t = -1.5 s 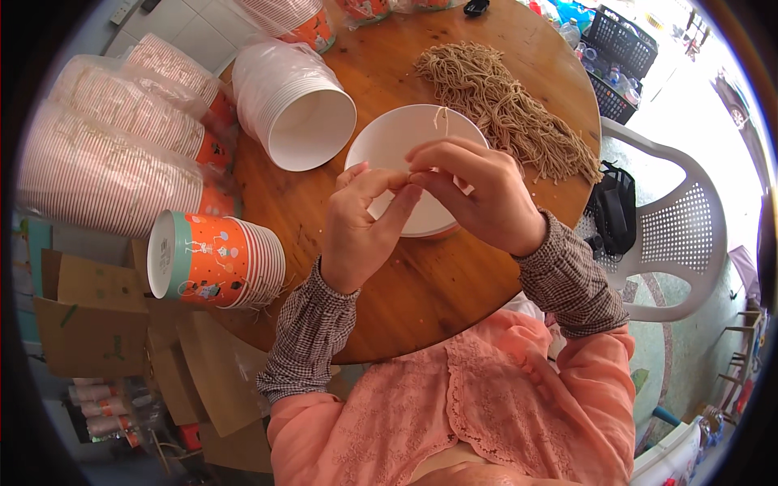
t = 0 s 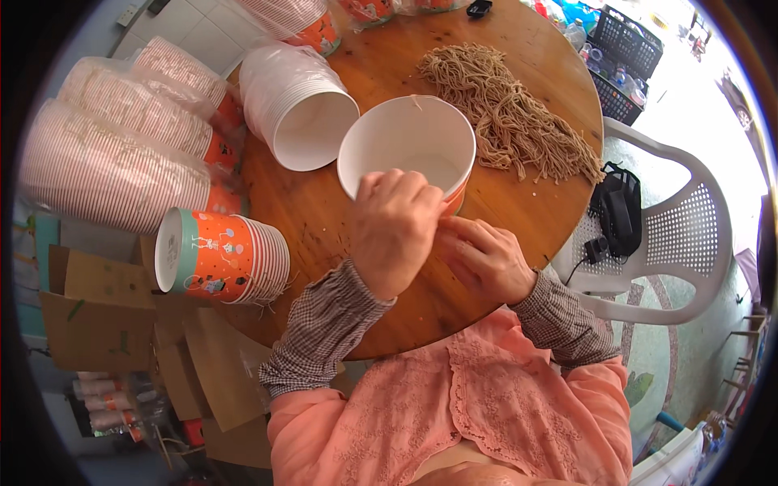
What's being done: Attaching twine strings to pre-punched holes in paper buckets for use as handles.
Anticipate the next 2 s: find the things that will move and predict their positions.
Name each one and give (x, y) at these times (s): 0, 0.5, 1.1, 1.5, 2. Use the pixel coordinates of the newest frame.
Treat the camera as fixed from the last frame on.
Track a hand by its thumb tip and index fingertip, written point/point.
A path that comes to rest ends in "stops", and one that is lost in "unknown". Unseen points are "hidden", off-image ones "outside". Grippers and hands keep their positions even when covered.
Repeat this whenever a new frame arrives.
orange paper bucket with twine handle: (408, 156) (162, 244) (203, 254) stops
left hand: (438, 206)/(432, 198) (167, 307)/(166, 291) (244, 313)/(251, 316) (297, 164)/(286, 167) (300, 161)/(297, 169)
right hand: (459, 259)/(448, 241) (455, 251)/(446, 239) (429, 209)/(421, 201) (372, 127)/(375, 117) (361, 117)/(370, 114)

